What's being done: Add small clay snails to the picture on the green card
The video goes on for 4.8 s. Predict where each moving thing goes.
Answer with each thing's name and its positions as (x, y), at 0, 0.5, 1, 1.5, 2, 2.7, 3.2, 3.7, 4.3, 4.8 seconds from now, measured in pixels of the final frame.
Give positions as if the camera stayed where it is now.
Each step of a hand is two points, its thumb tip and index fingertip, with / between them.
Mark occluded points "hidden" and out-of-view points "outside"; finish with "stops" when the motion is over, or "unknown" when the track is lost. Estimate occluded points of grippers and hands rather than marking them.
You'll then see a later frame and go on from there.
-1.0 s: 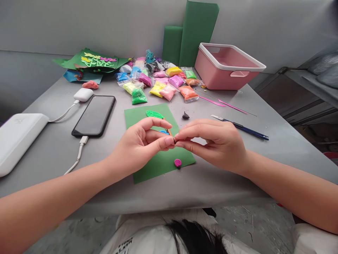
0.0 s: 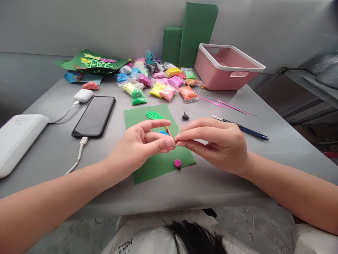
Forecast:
small magenta clay snail: (177, 164) (177, 164) (178, 163) (177, 155) (173, 141) (175, 143) (173, 139) (173, 141) (154, 113) (133, 108)
tiny black clay antenna piece: (175, 140) (174, 140) (184, 130) (186, 131) (181, 134) (180, 138) (178, 137) (178, 140) (158, 110) (137, 106)
left hand: (181, 141)/(172, 124) (182, 147)/(170, 124) (176, 159)/(186, 157) (179, 156)/(182, 152) (182, 146)/(176, 134) (181, 148)/(173, 133) (178, 144)/(171, 125) (179, 145)/(172, 126) (160, 114)/(153, 101) (136, 113)/(137, 93)
right hand: (182, 141)/(175, 145) (180, 143)/(175, 147) (189, 132)/(185, 136) (190, 134)/(187, 136) (186, 137)/(182, 142) (185, 141)/(180, 145) (181, 148)/(178, 139) (179, 146)/(177, 134) (189, 132)/(181, 122) (192, 129)/(181, 122)

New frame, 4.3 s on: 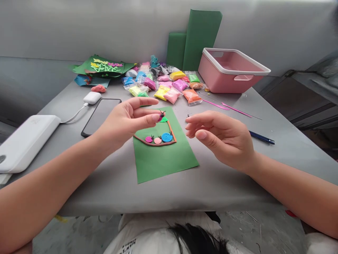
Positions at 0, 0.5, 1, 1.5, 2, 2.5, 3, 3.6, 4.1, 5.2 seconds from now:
small magenta clay snail: (161, 115) (139, 110) (139, 135) (140, 136) (140, 135) (140, 137) stops
tiny black clay antenna piece: (163, 112) (143, 108) hidden hidden hidden hidden hidden hidden hidden hidden
left hand: (166, 116)/(159, 104) (142, 115)/(144, 96) (142, 133)/(152, 122) (142, 134)/(151, 123) (140, 131)/(151, 122) (143, 132)/(152, 122) (143, 133)/(152, 124) (131, 121)/(146, 116) (134, 156)/(143, 143) (134, 157)/(143, 140)
right hand: (194, 134)/(186, 124) (196, 131)/(185, 124) (189, 136)/(180, 132) (190, 136)/(180, 134) (197, 132)/(180, 133) (196, 132)/(180, 134) (197, 132)/(180, 133) (196, 133)/(180, 134) (192, 136)/(179, 138) (190, 135)/(177, 138)

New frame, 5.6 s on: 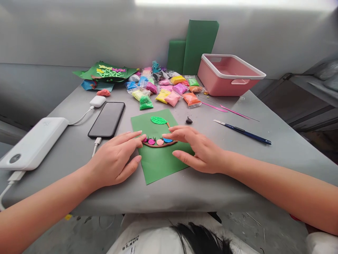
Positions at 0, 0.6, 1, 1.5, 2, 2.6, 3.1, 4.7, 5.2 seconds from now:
green card with clay picture: (163, 143) (163, 143) (163, 143) (163, 143) (163, 143) (159, 145) (169, 142) (109, 67) (109, 67)
left hand: (136, 157)/(144, 146) (140, 163)/(153, 147) (140, 163)/(151, 151) (141, 166)/(156, 144) (136, 154)/(142, 138) (132, 139)/(128, 128) (146, 136)/(127, 115) (95, 48)/(82, 39) (154, 69)/(151, 67)
right hand: (175, 153)/(166, 139) (172, 159)/(161, 145) (174, 156)/(160, 142) (175, 149)/(166, 143) (187, 130)/(181, 126) (182, 133)/(177, 130) (186, 131)/(183, 119) (190, 120)/(187, 118) (181, 90)/(179, 97)

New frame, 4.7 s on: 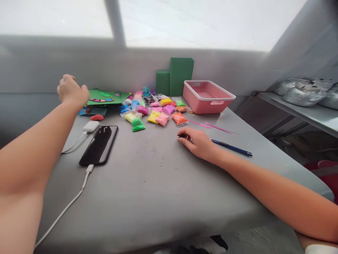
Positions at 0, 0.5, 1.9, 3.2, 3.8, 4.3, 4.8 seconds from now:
black clay lump: (183, 135) hidden hidden hidden (176, 140) (179, 143) hidden
clear bag of black clay: hidden (145, 93) (158, 148) (159, 150) (158, 150) (158, 143) (166, 140)
left hand: (93, 82)/(81, 76) (145, 95)/(143, 93) (167, 156)/(163, 136) (167, 159)/(169, 136) (166, 157)/(168, 135) (168, 152)/(159, 136) (161, 150)/(157, 158)
right hand: (181, 139)/(178, 137) (170, 114)/(169, 119) (165, 143)/(163, 146) (169, 142)/(169, 145) (168, 146)/(170, 147) (169, 143)/(172, 148) (167, 151)/(168, 156)

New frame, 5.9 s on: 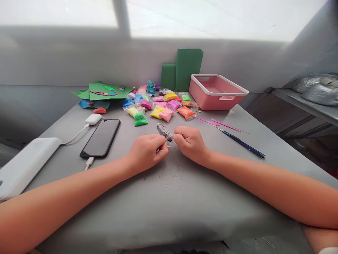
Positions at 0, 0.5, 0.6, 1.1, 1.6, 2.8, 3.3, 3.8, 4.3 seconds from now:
clear bag of black clay: (165, 133) (163, 146) (160, 143) (160, 143) (156, 136) (162, 138) (166, 141) (161, 147) (168, 146)
left hand: (162, 144)/(158, 152) (169, 150)/(167, 139) (168, 146)/(162, 138) (170, 147)/(161, 143) (167, 140)/(156, 140) (168, 134)/(163, 129) (163, 132)/(161, 136) (158, 135)/(158, 142) (163, 134)/(164, 138)
right hand: (177, 135)/(187, 140) (174, 143)/(180, 151) (173, 137)/(174, 142) (166, 139)/(165, 137) (168, 139)/(161, 133) (170, 132)/(169, 133) (170, 132)/(175, 121) (165, 135)/(172, 127) (170, 135)/(172, 126)

